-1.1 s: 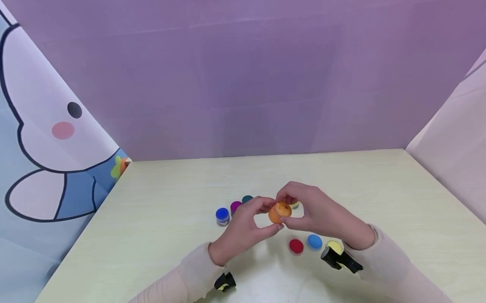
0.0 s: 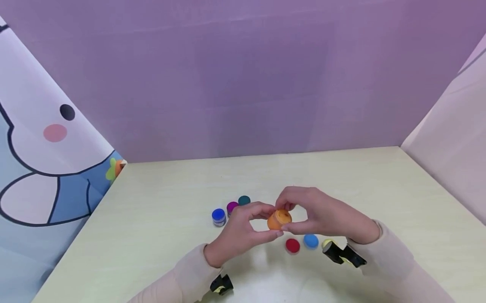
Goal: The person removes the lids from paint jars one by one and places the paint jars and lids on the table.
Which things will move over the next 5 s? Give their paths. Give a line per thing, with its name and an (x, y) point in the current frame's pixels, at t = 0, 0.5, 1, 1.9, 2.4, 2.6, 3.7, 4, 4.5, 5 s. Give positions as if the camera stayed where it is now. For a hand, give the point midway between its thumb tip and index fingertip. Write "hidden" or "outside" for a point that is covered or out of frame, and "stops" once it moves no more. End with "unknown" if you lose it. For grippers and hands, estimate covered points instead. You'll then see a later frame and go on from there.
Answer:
right hand: (278, 222) (280, 227) (281, 231) (281, 235) (283, 232) (280, 222) (279, 222) (279, 223) (281, 227) (281, 232)

